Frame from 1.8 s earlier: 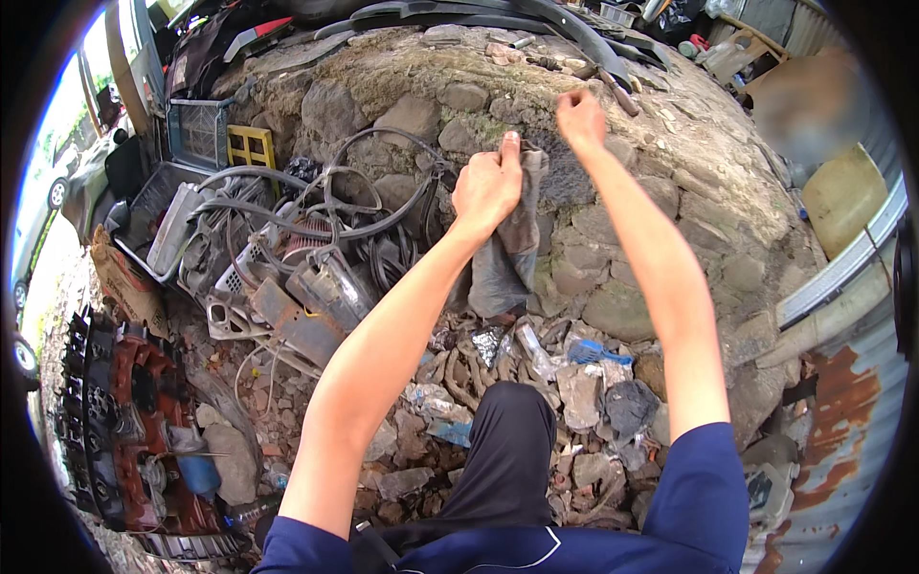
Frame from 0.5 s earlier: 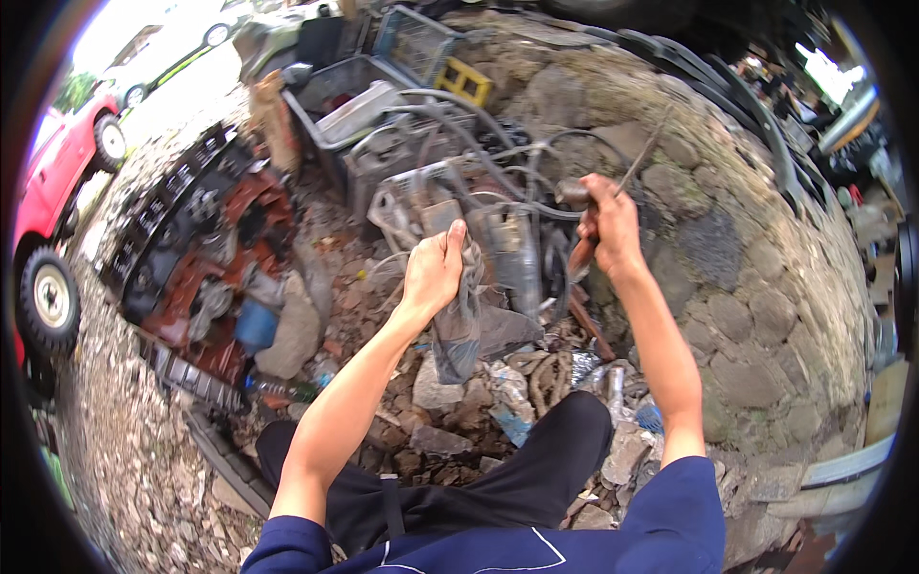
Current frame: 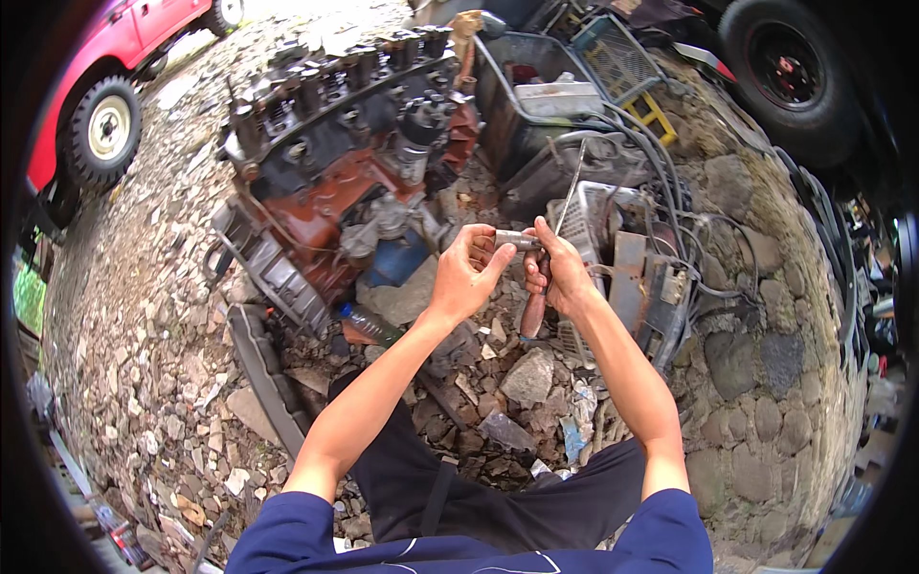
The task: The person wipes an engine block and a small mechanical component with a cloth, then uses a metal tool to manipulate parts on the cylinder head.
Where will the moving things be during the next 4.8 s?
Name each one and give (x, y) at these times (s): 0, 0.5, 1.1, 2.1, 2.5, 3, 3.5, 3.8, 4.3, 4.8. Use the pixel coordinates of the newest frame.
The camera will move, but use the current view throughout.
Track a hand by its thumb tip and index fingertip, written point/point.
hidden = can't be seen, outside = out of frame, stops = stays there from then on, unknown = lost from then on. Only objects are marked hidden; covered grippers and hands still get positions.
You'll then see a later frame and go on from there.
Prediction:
dirty grey cloth: (527, 344) (436, 338) stops
long screwdriver with reddish handle: (553, 241) (432, 181) (298, 145) (298, 144) (299, 146) (321, 152) (364, 164) (371, 164) (375, 175) (376, 175)
short dull metal socket: (514, 240) (386, 187) hidden hidden hidden (301, 150) stops
left hand: (505, 244)/(490, 230) (359, 193)/(365, 202) (283, 175)/(261, 146) (292, 175)/(270, 144) (303, 174)/(293, 153) (313, 155)/(296, 153) stops
right hand: (541, 218)/(523, 236) (401, 175)/(395, 181) (301, 154)/(311, 136) (294, 159)/(310, 138) (309, 165)/(314, 139) (336, 169)/(335, 151) (376, 177)/(381, 161) (389, 176)/(388, 158) (391, 188)/(405, 176) (390, 190)/(413, 184)

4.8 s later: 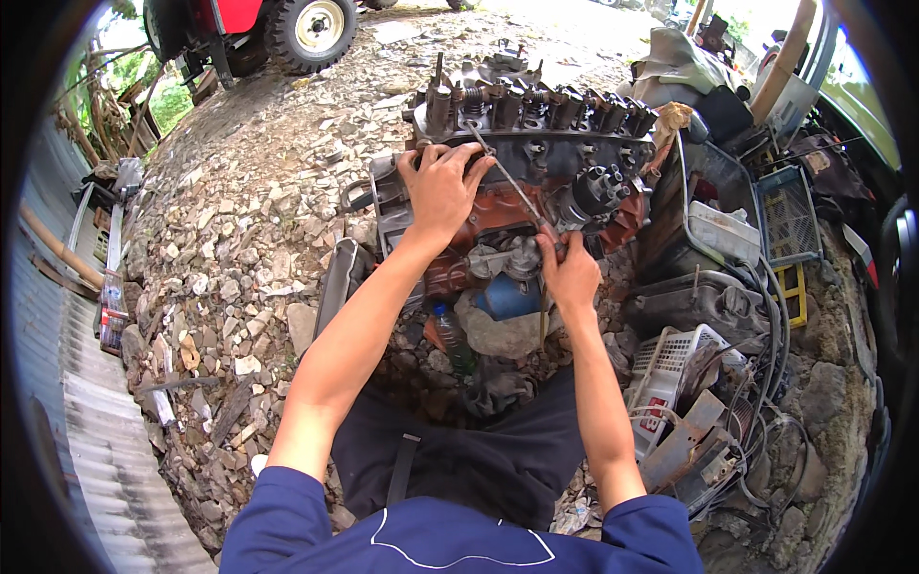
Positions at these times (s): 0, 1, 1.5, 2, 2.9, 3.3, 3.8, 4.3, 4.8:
long screwdriver with reddish handle: (536, 217) (536, 216) (533, 221) (530, 224) (522, 224) (544, 212) (541, 199) (476, 266) (456, 294)
short dull metal socket: (484, 152) (487, 146) (485, 145) (487, 148) (484, 147) (487, 148) (457, 128) (414, 195) (402, 224)
left hand: (493, 162)/(476, 151) (495, 155)/(479, 150) (498, 156)/(483, 148) (495, 154)/(482, 147) (494, 154)/(477, 152) (496, 161)/(480, 142) (471, 130)/(458, 118) (411, 177)/(419, 202) (397, 205)/(407, 224)
right hand: (541, 237)/(563, 243) (544, 232)/(558, 252) (539, 244)/(555, 257) (531, 252)/(555, 257) (523, 257)/(545, 268) (553, 243)/(571, 246) (554, 238)/(577, 232) (490, 309)/(506, 288) (485, 158)/(481, 148)

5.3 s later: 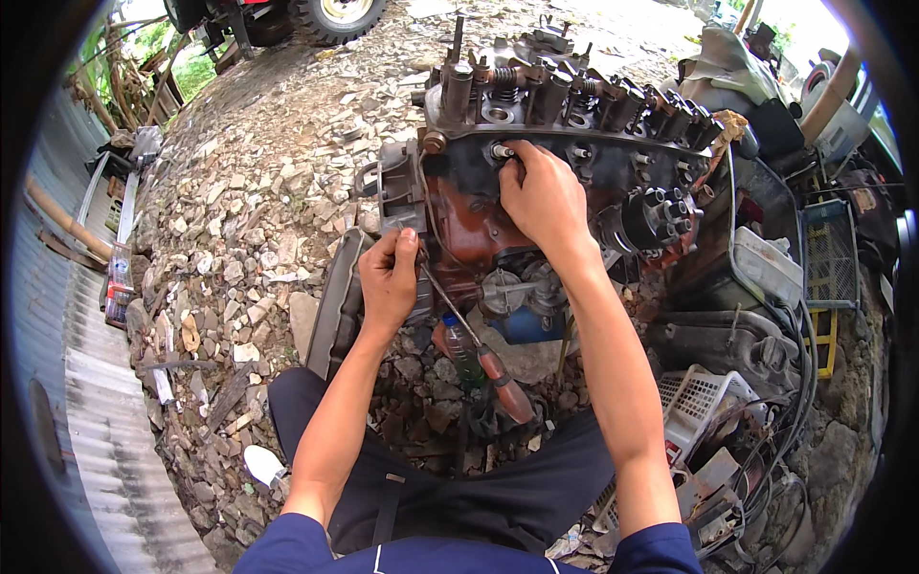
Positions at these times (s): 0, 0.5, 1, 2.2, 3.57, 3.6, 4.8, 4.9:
long screwdriver with reddish handle: (464, 324) (483, 320) (487, 343) (514, 382) hidden hidden (496, 420) (496, 420)
short dull metal socket: (414, 254) (433, 263) (411, 257) (482, 297) hidden hidden hidden hidden
left hand: (408, 228)/(408, 256) (427, 236)/(437, 263) (398, 223)/(417, 250) (480, 277)/(482, 304) (443, 390)/(439, 386) (448, 393)/(444, 387) (464, 179)/(458, 164) (516, 120)/(513, 100)
right hand: (513, 162)/(512, 146) (454, 307)/(463, 293) (506, 157)/(517, 146) (480, 314)/(484, 288) (493, 398)/(495, 396) (494, 400)/(497, 397) (601, 160)/(614, 162) (593, 136)/(609, 129)

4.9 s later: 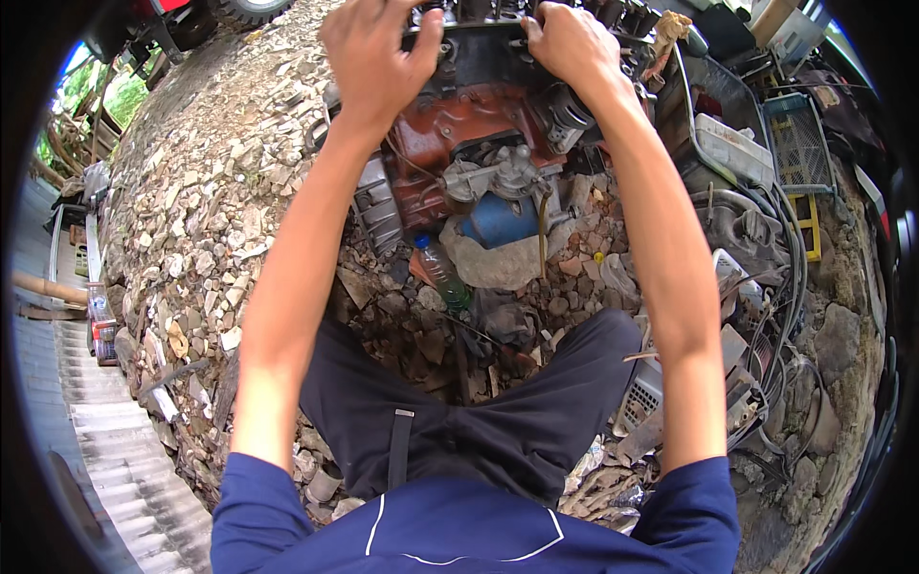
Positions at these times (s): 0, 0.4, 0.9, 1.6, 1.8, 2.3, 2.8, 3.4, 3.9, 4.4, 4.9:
long silver tubular socket wrench: hidden hidden hidden hidden hidden hidden hidden hidden hidden (873, 419) (663, 241)
left hand: (443, 12)/outside (464, 36)/(449, 18) (456, 34)/(447, 16) (451, 34)/(448, 18) (456, 35)/(451, 17) (616, 68)/(605, 39) (828, 465)/(827, 453) (847, 492)/(851, 480) unknown
right hand: (525, 28)/(541, 21) (516, 45)/(533, 46) (522, 49)/(531, 46) (528, 58)/(533, 48) (515, 77)/(532, 54) (762, 222)/(756, 214) (832, 479)/(831, 476) (836, 509)/(835, 511) (836, 509)/(833, 511) unknown

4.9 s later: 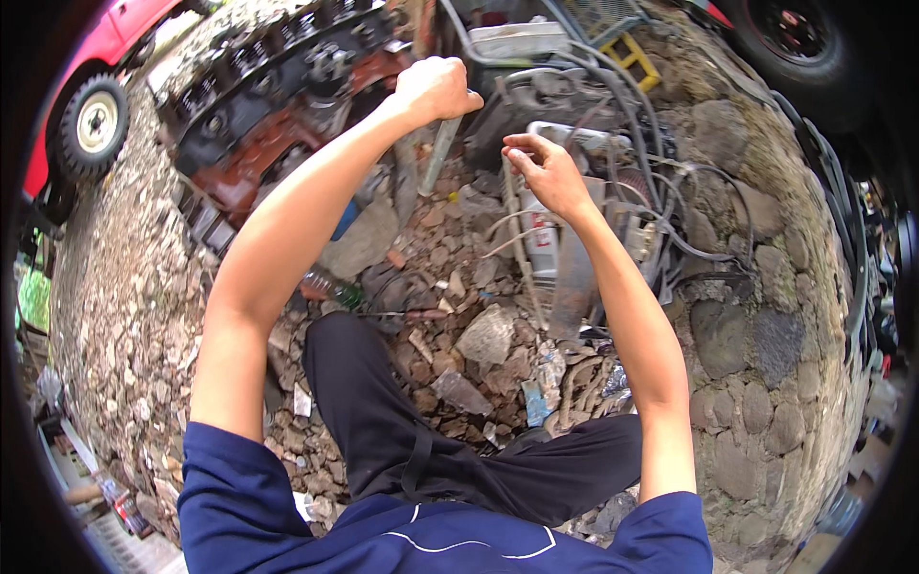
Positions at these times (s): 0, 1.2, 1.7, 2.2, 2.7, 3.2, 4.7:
long silver tubular socket wrench: (442, 145) (420, 267) (481, 260) (478, 264) (449, 259) (388, 241) (277, 68)
left hand: (478, 102)/(450, 91) (366, 300)/(365, 306) (377, 285)/(378, 299) (395, 293)/(394, 294) (395, 286)/(398, 291) (355, 252)/(357, 253) (259, 104)/(241, 69)
right hand: (510, 153)/(508, 143) (405, 275)/(414, 274) (468, 253)/(476, 256) (467, 259)/(476, 260) (452, 243)/(446, 253) (399, 227)/(390, 232) (289, 58)/(304, 50)

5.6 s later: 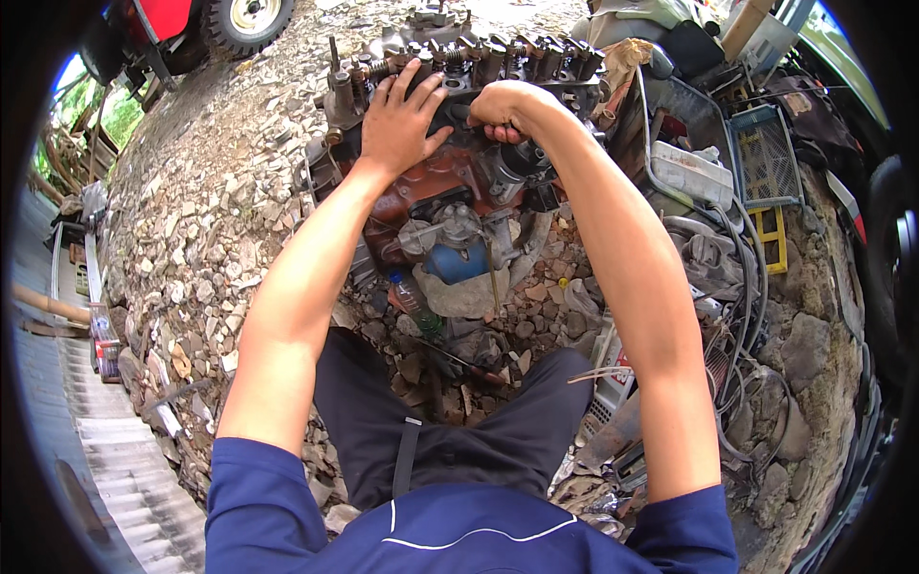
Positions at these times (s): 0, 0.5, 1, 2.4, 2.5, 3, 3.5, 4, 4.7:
long screwdriver with reddish handle: (470, 366) (470, 366) (470, 366) (539, 246) (565, 223) (579, 189) (572, 174) (571, 156) (568, 155)
long silver tubular socket wrench: (467, 115) (462, 111) hidden (498, 121) stops
left hand: (444, 128)/(442, 90) (447, 128)/(446, 88) (451, 122)/(444, 80) (510, 148)/(495, 101) (530, 149)/(516, 103) (522, 140)/(507, 111) stops
right hand: (472, 118)/(479, 130) (463, 116)/(487, 112) (477, 305)/(481, 319) (543, 271)/(540, 264) (566, 238)/(565, 232) (582, 193)/(586, 194) (575, 178)/(583, 178) (573, 165)/(589, 170) (572, 151)/(590, 159)

